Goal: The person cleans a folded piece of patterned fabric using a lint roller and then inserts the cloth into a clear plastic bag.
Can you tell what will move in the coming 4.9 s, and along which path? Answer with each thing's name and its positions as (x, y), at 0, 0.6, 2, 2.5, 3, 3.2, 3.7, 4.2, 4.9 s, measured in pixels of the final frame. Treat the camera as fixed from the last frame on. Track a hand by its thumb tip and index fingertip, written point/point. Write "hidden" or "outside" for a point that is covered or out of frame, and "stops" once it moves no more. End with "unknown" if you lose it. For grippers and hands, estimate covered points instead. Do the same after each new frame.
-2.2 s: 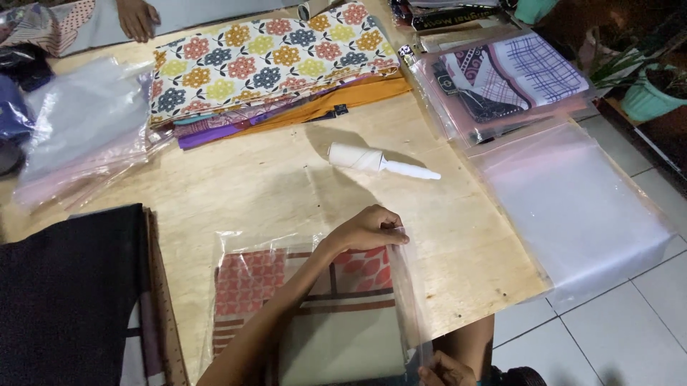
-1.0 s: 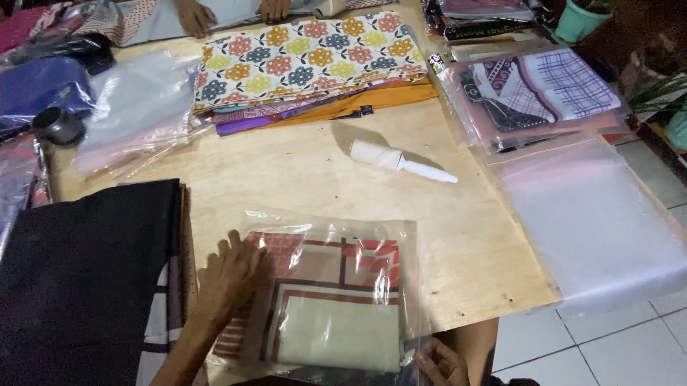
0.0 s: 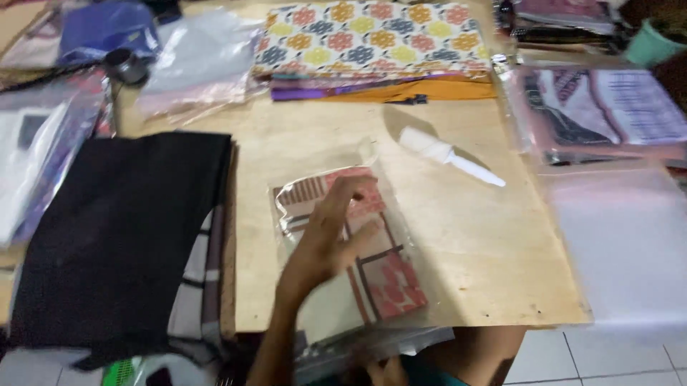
beige and red patterned cloth in clear plastic bag: (350, 253) (336, 254) stops
left hand: (380, 227)/(377, 188) (295, 372)/(281, 384) (329, 344)/(316, 337) (332, 342)/(331, 337) (341, 342)/(337, 329) (340, 341)/(334, 339) (354, 341)/(339, 330) (363, 341)/(352, 336) (370, 346)/(355, 332)
right hand: (361, 356)/(372, 339) (331, 347)/(327, 349) (360, 344)/(369, 328) (375, 343)/(376, 342) (376, 345)/(377, 338) (386, 342)/(380, 347) (390, 344)/(385, 344) (393, 339)/(388, 358) (389, 353)/(387, 342)

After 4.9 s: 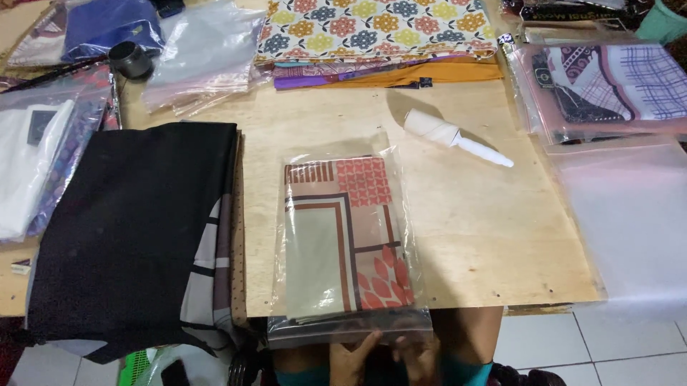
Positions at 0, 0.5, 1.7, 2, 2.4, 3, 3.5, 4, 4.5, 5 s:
beige and red patterned cloth in clear plastic bag: (345, 236) (347, 235) (387, 233) (392, 236) (389, 232) (373, 240) (382, 229) (470, 161) (674, 29) (620, 68)
left hand: (379, 331)/(363, 317) (356, 328)/(342, 325) unknown
right hand: (397, 336)/(395, 326) (393, 327)/(402, 322) (544, 283)/(547, 284) (393, 250)/(415, 213) (382, 243)/(398, 207) (449, 227)/(470, 228) (376, 153)/(381, 159) (541, 95)/(533, 97) outside (670, 112)/(675, 112)

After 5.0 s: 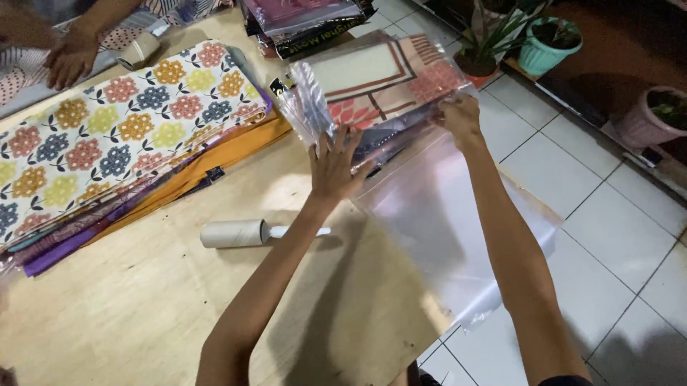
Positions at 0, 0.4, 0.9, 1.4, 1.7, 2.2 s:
beige and red patterned cloth in clear plastic bag: (381, 84) (367, 98) stops
left hand: (373, 164)/(361, 130) (370, 131)/(350, 97) (364, 132)/(347, 99) (318, 129)/(307, 86) (252, 174)/(234, 139) (161, 290)/(156, 280)
right hand: (436, 103)/(441, 98) (438, 93)/(458, 81) (361, 115)/(363, 86) (364, 117)/(368, 88) (308, 128)/(300, 107) (170, 282)/(163, 273)

